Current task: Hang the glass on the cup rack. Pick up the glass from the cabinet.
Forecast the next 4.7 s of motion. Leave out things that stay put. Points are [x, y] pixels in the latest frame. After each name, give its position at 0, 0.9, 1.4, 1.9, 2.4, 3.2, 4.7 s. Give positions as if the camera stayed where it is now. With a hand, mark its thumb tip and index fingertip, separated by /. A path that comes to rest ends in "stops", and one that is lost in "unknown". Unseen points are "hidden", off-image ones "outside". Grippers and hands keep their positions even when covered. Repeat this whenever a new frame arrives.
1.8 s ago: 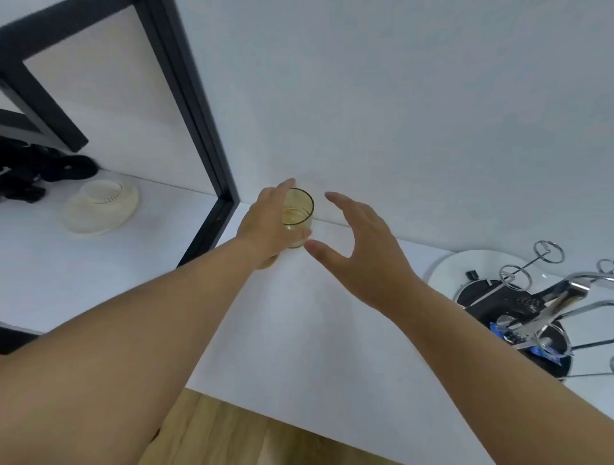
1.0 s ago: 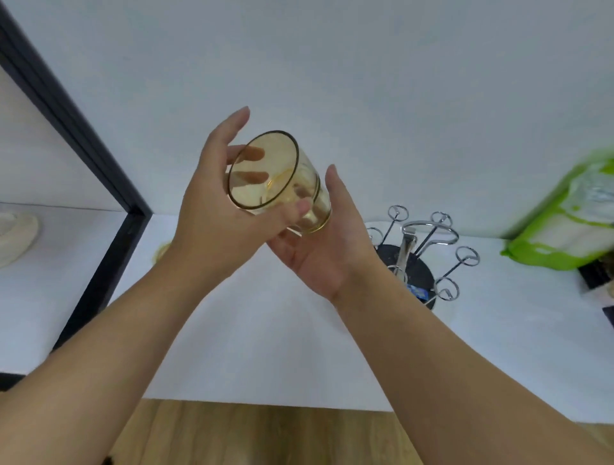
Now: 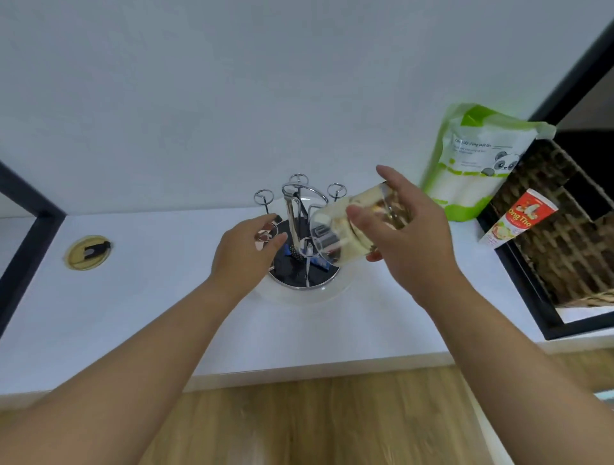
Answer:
pale yellow glass: [357, 225] [298, 251] [302, 261] [299, 262] [312, 256] stops
chrome cup rack with black base: [302, 247] [293, 244] [296, 245] [295, 245] [306, 227] stops
left hand: [283, 235]/[275, 218] [269, 221]/[275, 211] [270, 225]/[274, 212] [270, 225]/[274, 211] [266, 115]/[275, 109] unknown
right hand: [351, 207]/[377, 163] [282, 257]/[288, 205] [290, 268]/[293, 225] [282, 270]/[293, 222] [313, 168]/[334, 116] unknown

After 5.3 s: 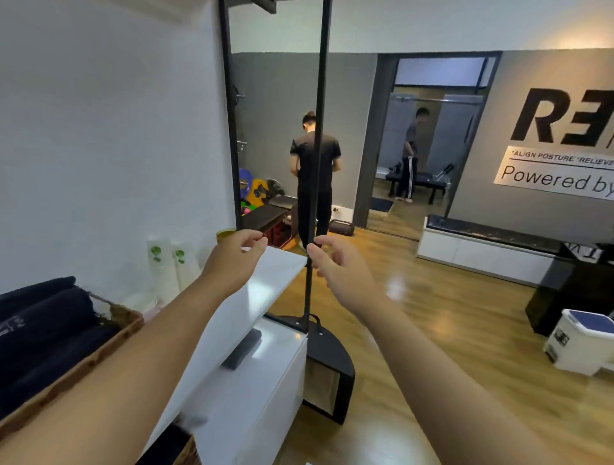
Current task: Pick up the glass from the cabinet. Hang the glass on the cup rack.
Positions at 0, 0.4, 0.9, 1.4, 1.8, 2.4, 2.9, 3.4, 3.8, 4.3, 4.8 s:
amber Chocolat glass: [225, 237] [225, 237] [225, 237] [225, 237] [236, 239] [231, 216] [146, 231] hidden hidden hidden hidden
left hand: [263, 238]/[263, 234] [267, 227]/[245, 211] [256, 231]/[231, 213] [244, 239]/[222, 227] [249, 234]/[228, 221] [255, 209]/[219, 185] [205, 202]/[108, 161] unknown
right hand: [312, 243]/[315, 236] [311, 215]/[311, 212] [288, 219]/[289, 211] [268, 225]/[269, 221] [268, 223]/[267, 223] [258, 202]/[256, 206] [184, 215]/[148, 234] unknown

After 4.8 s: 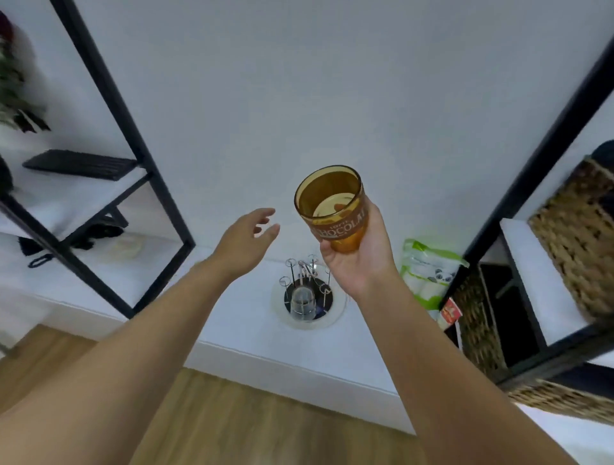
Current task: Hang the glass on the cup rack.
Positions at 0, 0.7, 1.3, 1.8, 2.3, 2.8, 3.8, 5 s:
pale yellow glass: [303, 303] [303, 303] [300, 301] [288, 292] stops
amber Chocolat glass: [334, 209] [339, 276] [348, 310] [336, 319] [328, 309] [306, 300] [302, 304] [302, 305]
left hand: [276, 222]/[273, 209] [320, 296]/[311, 276] [307, 302]/[303, 285] [296, 293]/[294, 275] [291, 299]/[289, 271] [291, 302]/[285, 263] [291, 299]/[288, 268] [291, 298]/[284, 269]
right hand: [355, 197]/[326, 203] [355, 269]/[335, 267] [357, 309]/[341, 300] [344, 320]/[330, 311] [332, 303]/[353, 293] [299, 300]/[317, 268] [298, 307]/[302, 266] [301, 310]/[307, 272]

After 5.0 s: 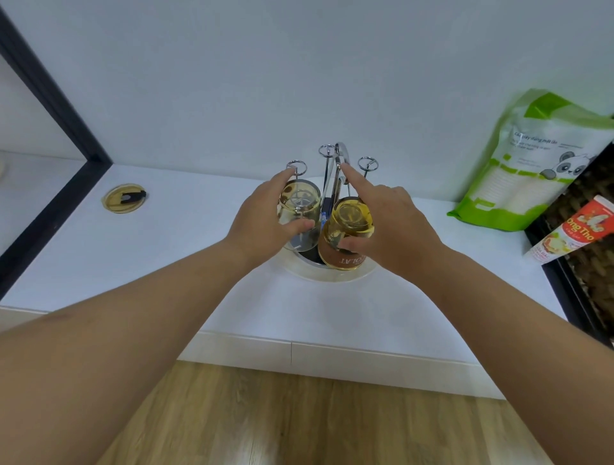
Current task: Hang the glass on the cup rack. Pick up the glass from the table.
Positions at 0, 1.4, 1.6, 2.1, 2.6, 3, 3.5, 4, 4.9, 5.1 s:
pale yellow glass: [300, 211] [308, 164] [308, 164] [308, 164] [308, 164] [308, 164] hidden hidden hidden hidden
amber Chocolat glass: [346, 230] [303, 217] [301, 212] [307, 206] [307, 206] [307, 206] hidden hidden hidden hidden
left hand: [312, 223]/[293, 169] [303, 206]/[300, 178] [299, 203]/[300, 177] [305, 165]/[294, 138] unknown
right hand: [338, 242]/[347, 163] [321, 263]/[346, 189] [318, 263]/[343, 186] [340, 243]/[372, 159] unknown

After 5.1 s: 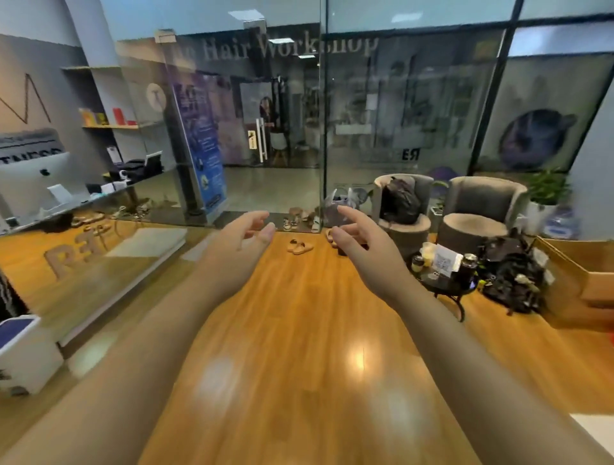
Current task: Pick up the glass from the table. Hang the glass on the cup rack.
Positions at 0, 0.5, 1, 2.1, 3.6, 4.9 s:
clear panda glass: hidden [432, 276] [432, 276] [432, 276] [456, 258] [551, 182]
left hand: [271, 224]/[268, 209] [352, 162]/[353, 157] [411, 170]/[416, 164] [439, 253]/[442, 241] [456, 257]/[461, 250] [534, 177]/[571, 157]
right hand: [335, 225]/[337, 205] [374, 160]/[383, 152] [425, 165]/[436, 162] [451, 241]/[457, 242] [458, 249]/[462, 252] [566, 185]/[570, 192]

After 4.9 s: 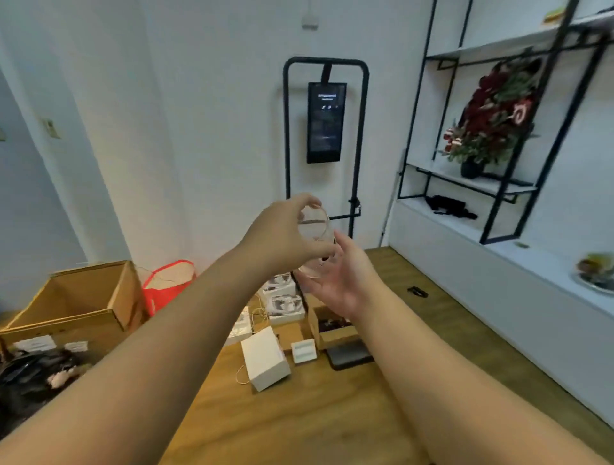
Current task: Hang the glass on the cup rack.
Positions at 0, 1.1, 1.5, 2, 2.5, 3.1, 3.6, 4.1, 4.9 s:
clear panda glass: [315, 240] outside outside outside outside outside outside outside outside
left hand: [341, 245]/[326, 199] outside outside outside outside outside outside [607, 231]/outside [599, 258]/[603, 254]
right hand: [331, 233]/[311, 239] outside outside outside outside outside outside outside outside

